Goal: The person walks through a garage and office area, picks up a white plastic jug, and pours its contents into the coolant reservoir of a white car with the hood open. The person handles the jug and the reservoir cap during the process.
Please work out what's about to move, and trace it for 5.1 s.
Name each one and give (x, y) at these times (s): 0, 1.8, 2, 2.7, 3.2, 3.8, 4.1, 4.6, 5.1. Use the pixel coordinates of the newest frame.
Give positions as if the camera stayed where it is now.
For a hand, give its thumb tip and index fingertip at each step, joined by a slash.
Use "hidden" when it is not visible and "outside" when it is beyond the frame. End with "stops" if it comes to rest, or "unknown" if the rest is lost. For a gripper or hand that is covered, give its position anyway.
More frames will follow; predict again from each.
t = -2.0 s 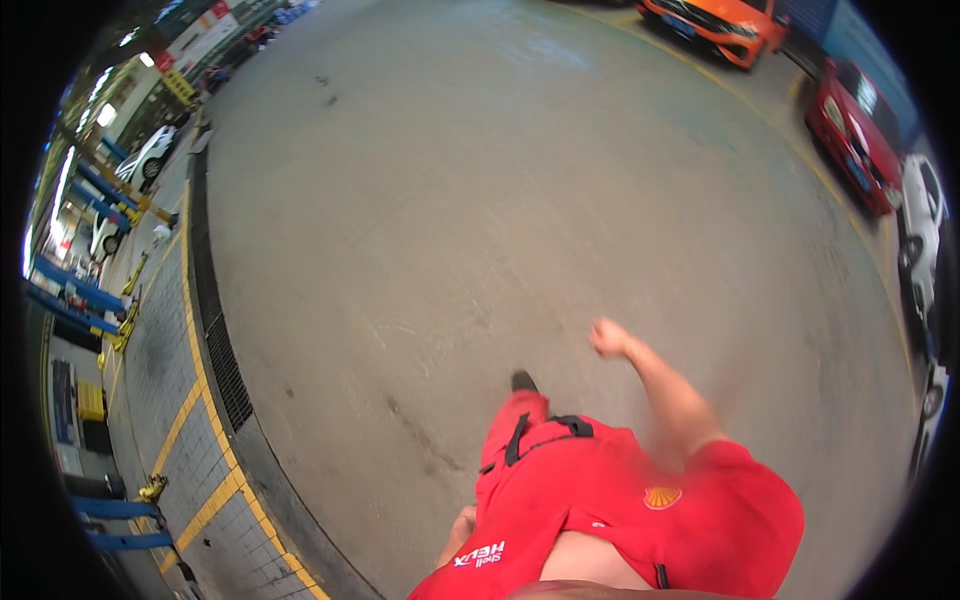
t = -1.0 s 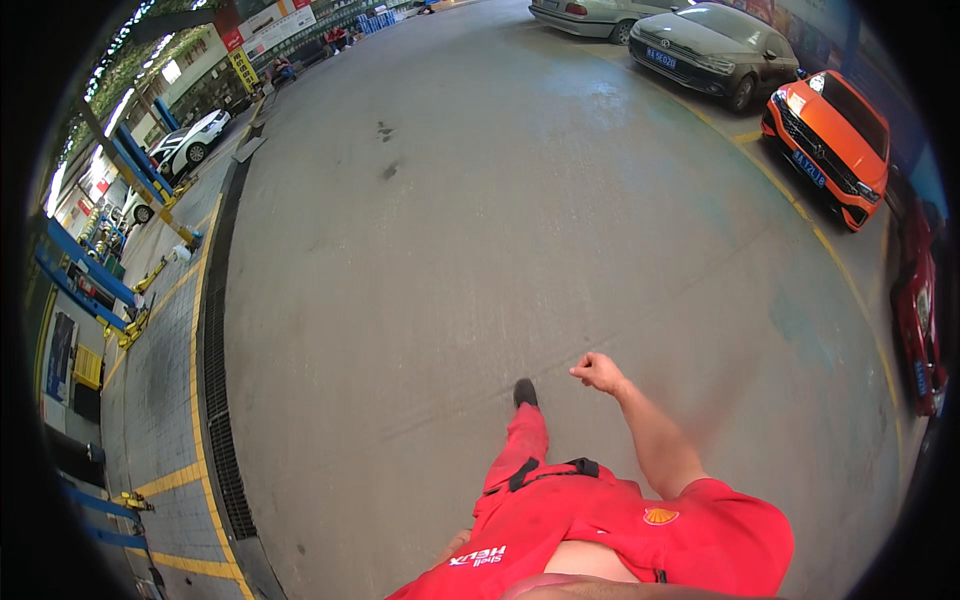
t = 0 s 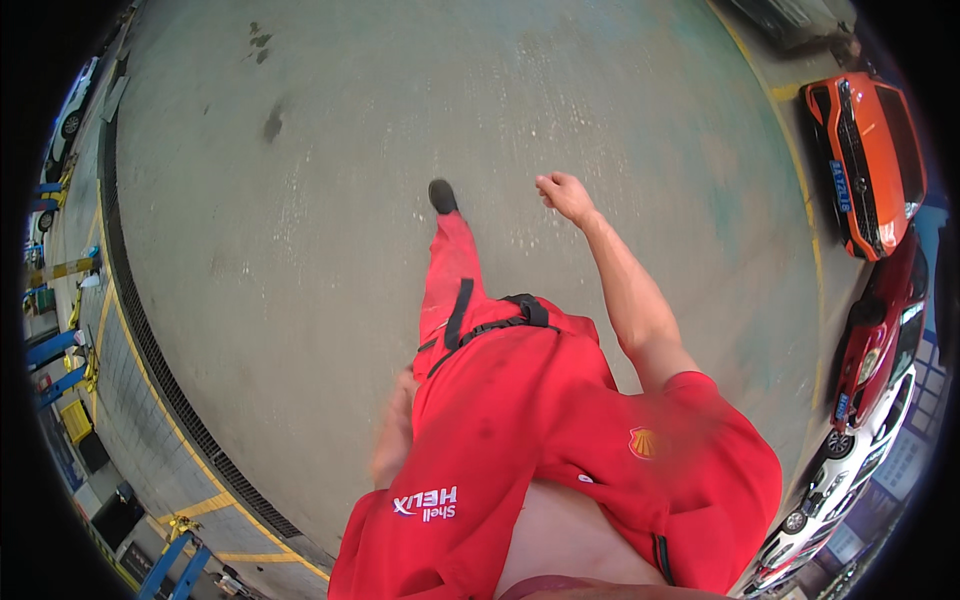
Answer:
left hand: (422, 364)/(423, 364) outside outside outside outside outside outside outside unknown
right hand: (542, 184)/(545, 200) outside outside outside outside stops

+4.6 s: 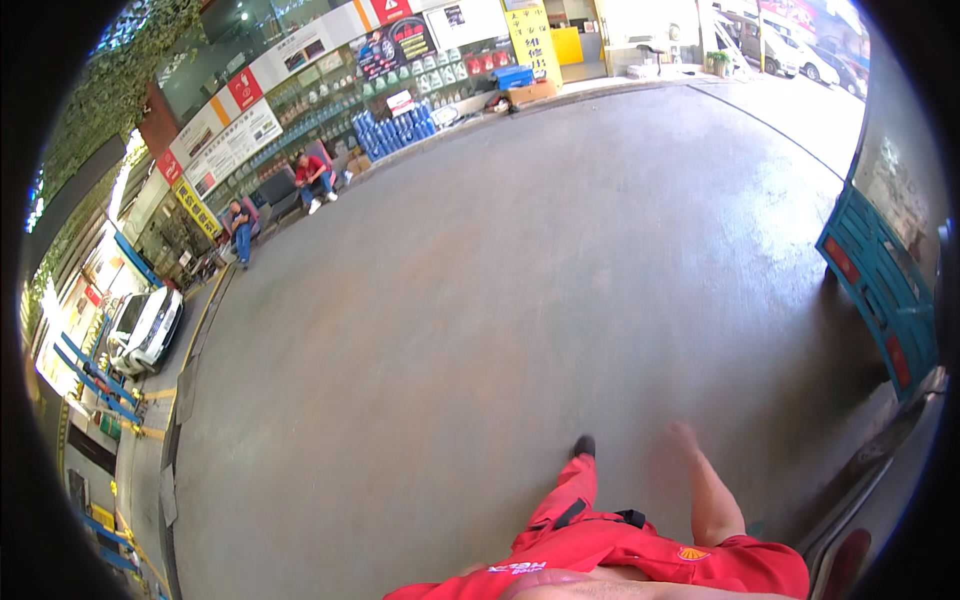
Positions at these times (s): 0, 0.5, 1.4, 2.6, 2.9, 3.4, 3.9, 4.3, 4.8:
left hand: (496, 566)/(491, 573) (563, 315)/(560, 319) (560, 256)/(556, 261) (584, 99)/(584, 100) (583, 90)/(584, 95) (569, 109)/(568, 111) (567, 124)/(566, 128) (557, 92)/(557, 95) (565, 102)/(564, 105)
right hand: (664, 437)/(663, 440) (694, 459)/(692, 463) (667, 234)/(675, 245) (617, 90)/(617, 92) (610, 85)/(611, 90) (611, 84)/(614, 90) (633, 114)/(635, 115) (628, 119)/(628, 120) (618, 89)/(618, 91)

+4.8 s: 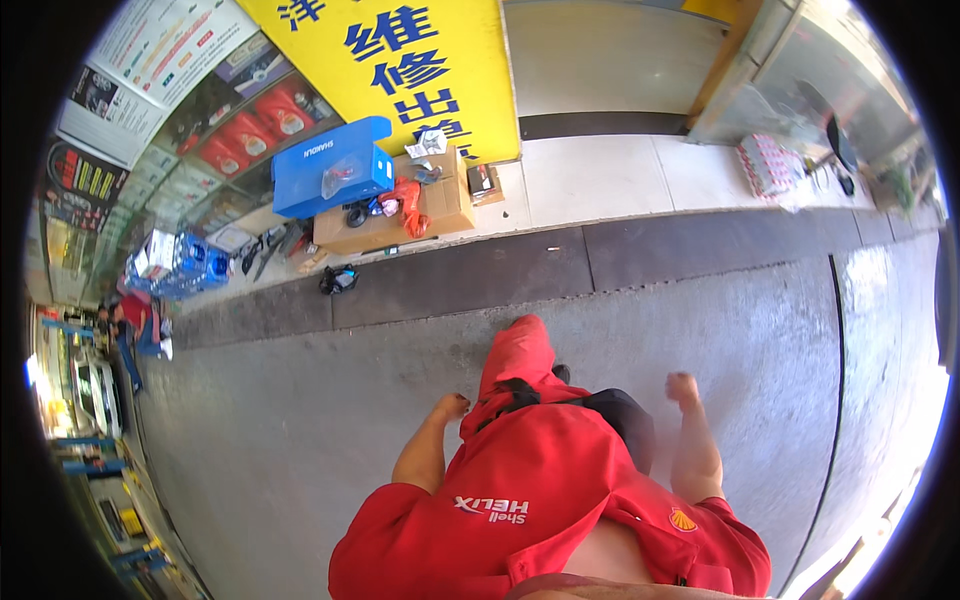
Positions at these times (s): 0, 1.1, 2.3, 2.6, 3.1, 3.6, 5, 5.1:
left hand: (468, 406)/(465, 407) (548, 182)/(544, 192) (557, 24)/(557, 29) (589, 4)/(588, 8) (595, 26)/(591, 31) (611, 22)/(605, 26) outside outside
right hand: (670, 376)/(666, 381) (720, 203)/(720, 210) (694, 95)/(691, 98) (683, 89)/(683, 92) (694, 36)/(695, 37) (695, 18)/(694, 21) outside outside

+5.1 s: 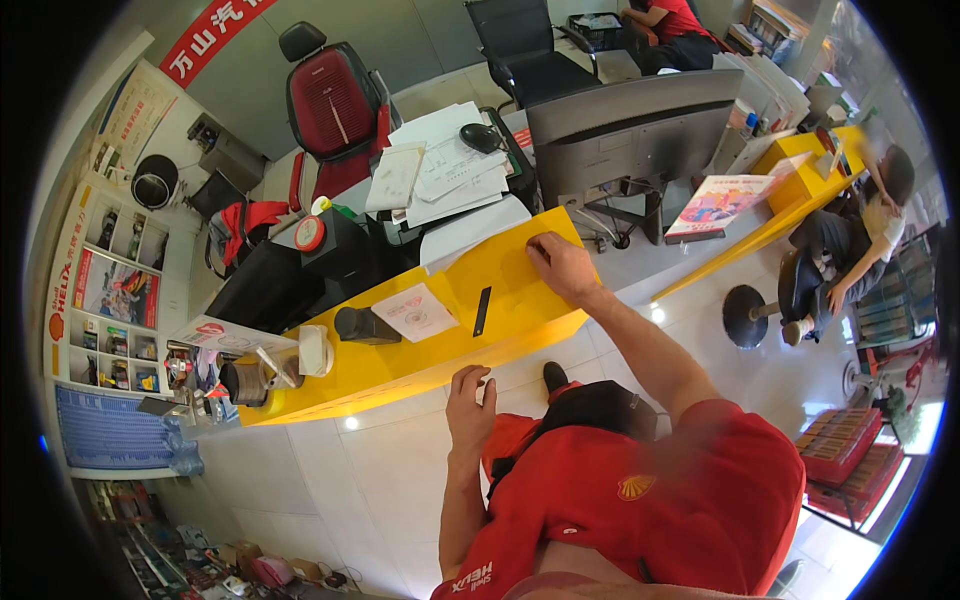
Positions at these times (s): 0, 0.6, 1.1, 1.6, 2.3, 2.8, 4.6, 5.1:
thin flat black strip: (482, 312) (489, 317) (474, 338) (497, 308) stops
left hand: (493, 380)/(484, 367) (486, 360)/(484, 346) (478, 352)/(471, 340) (483, 325)/(480, 317) stops

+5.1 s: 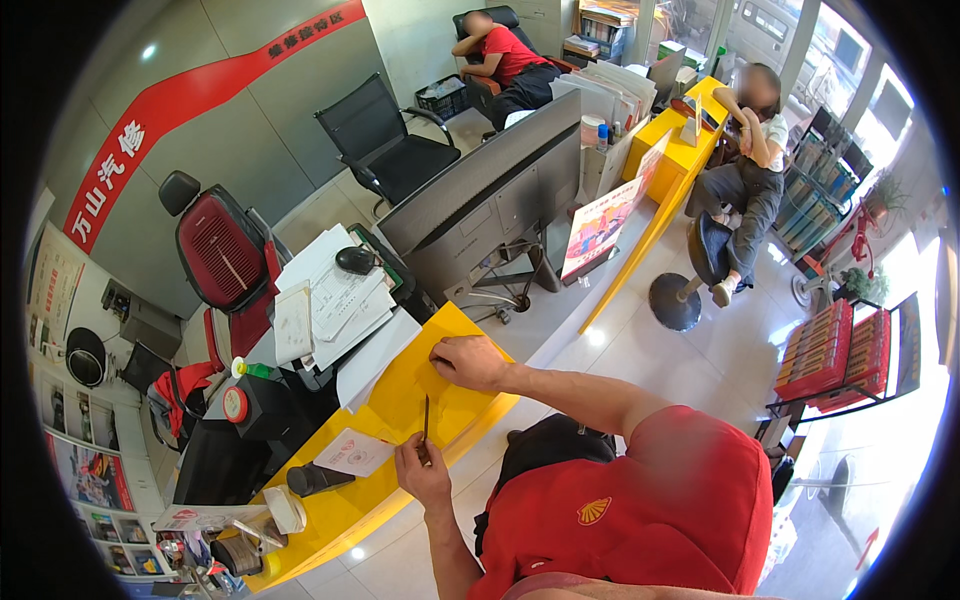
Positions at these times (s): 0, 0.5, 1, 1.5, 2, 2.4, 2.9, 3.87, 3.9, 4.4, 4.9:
thin flat black strip: (426, 420) (428, 420) (431, 416) (429, 418) (430, 418) (440, 425) (444, 432) (446, 433) (447, 433) (447, 437) (429, 425)
left hand: (428, 443)/(421, 437) (427, 444)/(421, 439) (437, 444)/(424, 435) (436, 445)/(426, 438) (434, 442)/(423, 430) (439, 449)/(432, 438) (444, 453)/(437, 446) (446, 454)/(440, 448) (447, 457)/(440, 451) (449, 445)/(437, 440) (445, 443)/(431, 442)

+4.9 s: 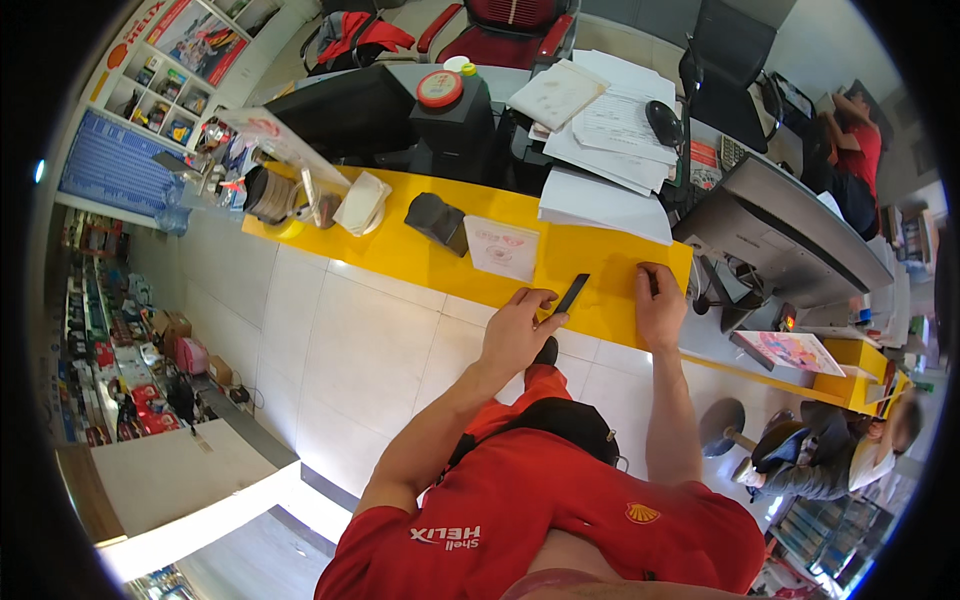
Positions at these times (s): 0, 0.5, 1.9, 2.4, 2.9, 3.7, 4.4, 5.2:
left hand: (561, 321)/(550, 305) (435, 424)/(434, 428) (421, 532)/(430, 526) (349, 546)/(357, 538) (312, 561)/(318, 553) outside outside outside
right hand: (647, 271)/(648, 267) (532, 314)/(529, 304) (312, 519)/(317, 502) (286, 542)/(285, 528) (291, 568)/(287, 558) outside outside outside

